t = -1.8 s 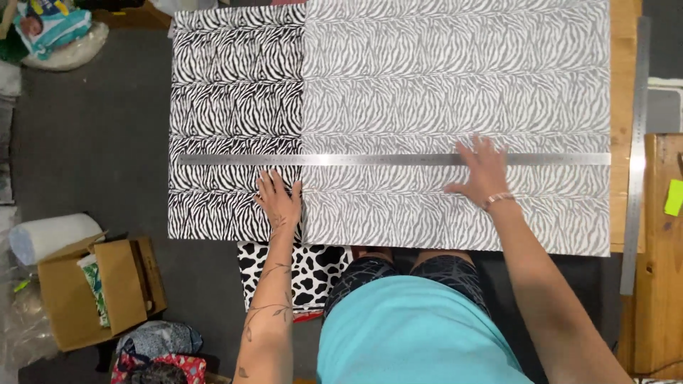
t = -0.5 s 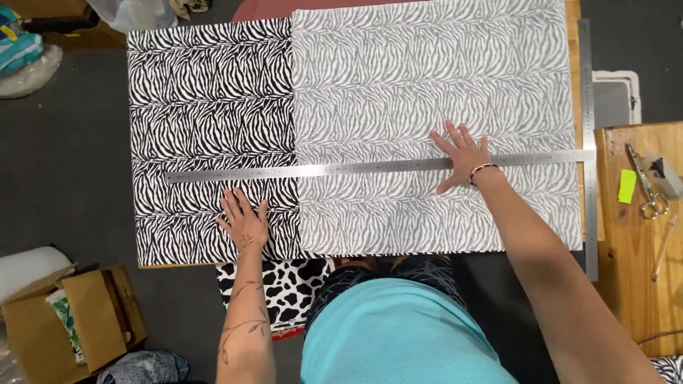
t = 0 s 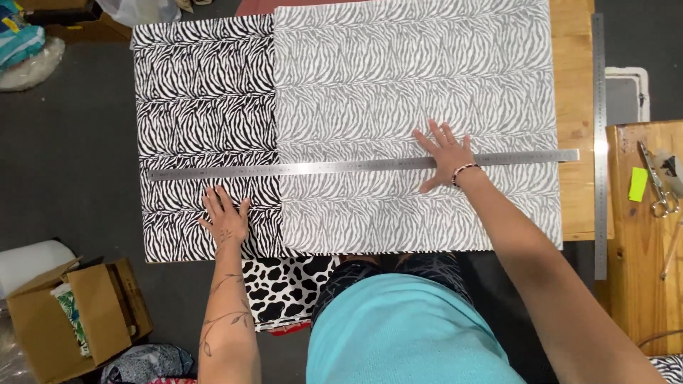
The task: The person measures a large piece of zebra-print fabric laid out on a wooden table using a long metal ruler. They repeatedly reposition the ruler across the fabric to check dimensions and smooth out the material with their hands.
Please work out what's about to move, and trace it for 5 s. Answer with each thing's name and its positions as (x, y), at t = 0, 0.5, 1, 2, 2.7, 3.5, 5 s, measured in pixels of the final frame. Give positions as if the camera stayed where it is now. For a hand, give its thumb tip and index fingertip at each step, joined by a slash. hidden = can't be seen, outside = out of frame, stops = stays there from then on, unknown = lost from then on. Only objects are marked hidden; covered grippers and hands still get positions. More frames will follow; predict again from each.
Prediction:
long metal ruler: (365, 165) (372, 166) (358, 168) (330, 168) (329, 167) (333, 167) (343, 168)
large zebra-print fabric: (347, 130) (341, 138) (330, 141) stops
left hand: (246, 197)/(218, 187) (236, 196)/(204, 185) (231, 200)/(202, 188) (290, 200)/(239, 177) (289, 200)/(259, 173) (290, 200)/(264, 174) (287, 207)/(263, 172)
right hand: (421, 194)/(415, 132) (426, 194)/(419, 132) (426, 195)/(419, 134) (417, 177)/(443, 152) (477, 166)/(517, 152) (483, 163)/(537, 155) (459, 193)/(453, 131)

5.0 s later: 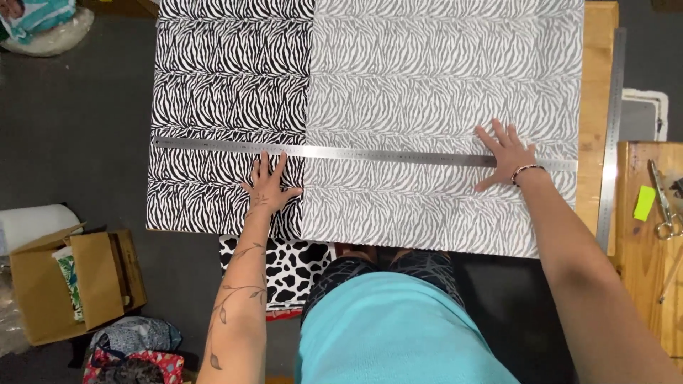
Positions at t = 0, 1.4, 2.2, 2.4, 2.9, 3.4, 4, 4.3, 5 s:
long metal ruler: (363, 155) (354, 150) (369, 155) (358, 157) (364, 156) (363, 157) (380, 158) (376, 157) (365, 156)
large zebra-print fabric: (363, 117) (372, 119) (380, 118) (377, 118) (387, 117) (387, 117) (387, 117) (387, 117) (369, 124)
left hand: (304, 187)/(283, 151) (307, 187)/(288, 150) (306, 188)/(286, 152) (307, 189)/(287, 153) (301, 188)/(287, 157) (306, 187)/(294, 153) (308, 189)/(292, 153) (314, 178)/(307, 156) (324, 174)/(311, 148)
right hand: (476, 192)/(477, 128) (553, 136)/(569, 139) (571, 147)/(572, 144) (564, 152)/(583, 146) (527, 172)/(565, 166) (522, 170)/(568, 167) (528, 171)/(573, 168) (527, 170)/(574, 167) (567, 153)/(576, 155)

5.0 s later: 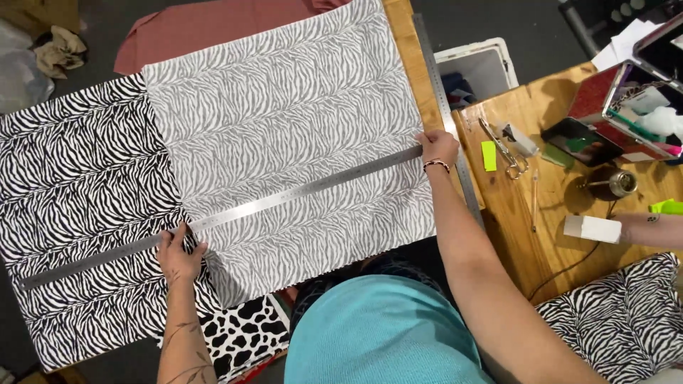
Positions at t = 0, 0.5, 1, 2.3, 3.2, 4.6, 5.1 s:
large zebra-print fabric: (224, 181) (226, 180) (238, 180) (242, 202) (224, 188) stops
left hand: (206, 242)/(182, 223) (202, 245)/(177, 228) (209, 248)/(178, 224) (220, 261)/(176, 228) (204, 234)/(201, 214) (249, 241)/(224, 225) (249, 241)/(223, 226)
right hand: (417, 136)/(425, 134) (425, 134)/(429, 131) (356, 211)/(356, 185) (263, 295)/(258, 298) (351, 209)/(371, 188) (375, 173)/(402, 154) (378, 173)/(407, 152)

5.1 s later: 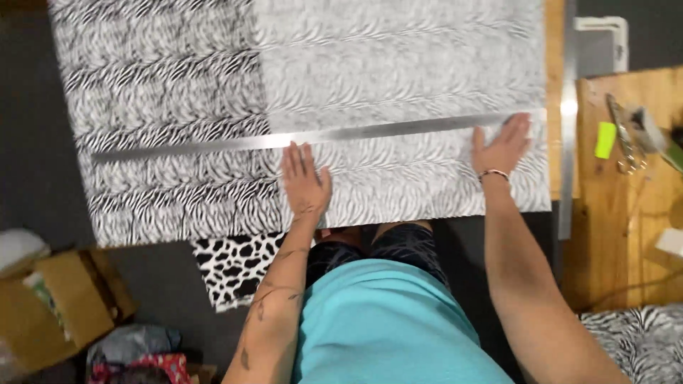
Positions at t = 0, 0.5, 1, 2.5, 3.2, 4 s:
long metal ruler: (320, 135) (317, 137) (294, 140) (292, 145) (325, 135) (339, 132)
large zebra-print fabric: (312, 101) (312, 101) (300, 111) (312, 116) (308, 100) (308, 100)
left hand: (325, 168)/(305, 144) (321, 167)/(300, 144) (279, 161)/(264, 165) (273, 165)/(263, 172) (332, 162)/(313, 140) (337, 157)/(319, 134)
right hand: (474, 130)/(519, 113) (478, 126)/(520, 114) (298, 128)/(292, 121) (336, 162)/(337, 137) (439, 132)/(467, 113) (474, 126)/(516, 113)

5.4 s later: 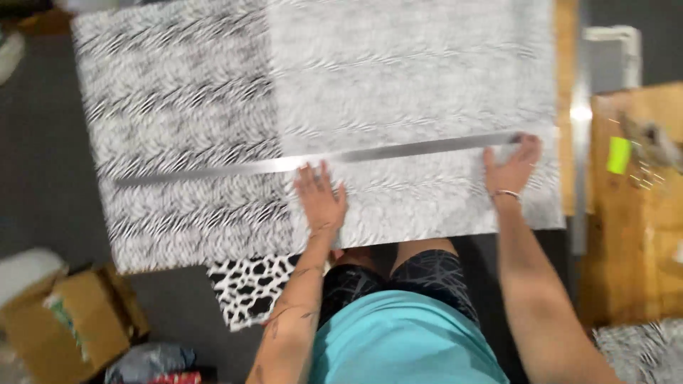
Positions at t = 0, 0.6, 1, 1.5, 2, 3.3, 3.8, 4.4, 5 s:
long metal ruler: (326, 159) (382, 147) (417, 140) (423, 138) (411, 142) (362, 151) (334, 157) stops
large zebra-print fabric: (322, 126) (322, 126) (322, 126) (322, 126) (322, 126) (328, 112) (322, 120) stops
left hand: (343, 185)/(323, 161) (531, 149)/(545, 130) (544, 87)/(572, 59) outside (559, 126)/(575, 112) (428, 181)/(429, 160) (337, 196)/(325, 178) (327, 206)/(316, 189) (325, 206)/(313, 188)
right hand: (488, 150)/(524, 133) (513, 149)/(538, 126) (510, 132)/(555, 113) (514, 130)/(552, 115) (517, 138)/(545, 120) (541, 162)/(556, 157) (527, 147)/(550, 124) (458, 160)/(461, 145) (433, 173)/(437, 156)

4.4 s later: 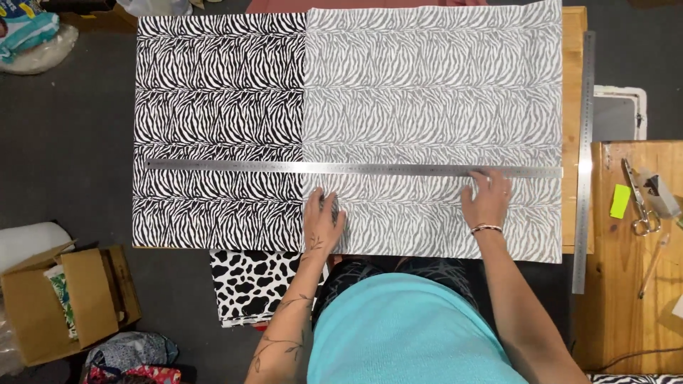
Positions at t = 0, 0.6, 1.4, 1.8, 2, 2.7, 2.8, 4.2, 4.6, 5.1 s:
long metal ruler: (354, 169) (353, 169) (343, 167) (316, 169) stops
large zebra-print fabric: (347, 130) (347, 130) (347, 130) (347, 130) (347, 130) (349, 124) (360, 124) (346, 137) (349, 128) (363, 128)
left hand: (342, 211)/(333, 194) (339, 211)/(331, 193) (319, 182)/(284, 159) (291, 174)/(252, 161) (288, 176)/(251, 163) (289, 180)/(247, 169) (287, 179)/(245, 169) (367, 140)/(351, 110) (366, 141)/(350, 110) (365, 186)/(344, 165)
right hand: (469, 186)/(473, 172) (444, 194)/(450, 180) (519, 188)/(554, 187) (518, 185)/(557, 184) (512, 182)/(555, 182) (546, 176)/(549, 183) (569, 179)/(572, 186) (566, 122)/(570, 124) (567, 114)/(578, 106) (462, 187)/(477, 163)

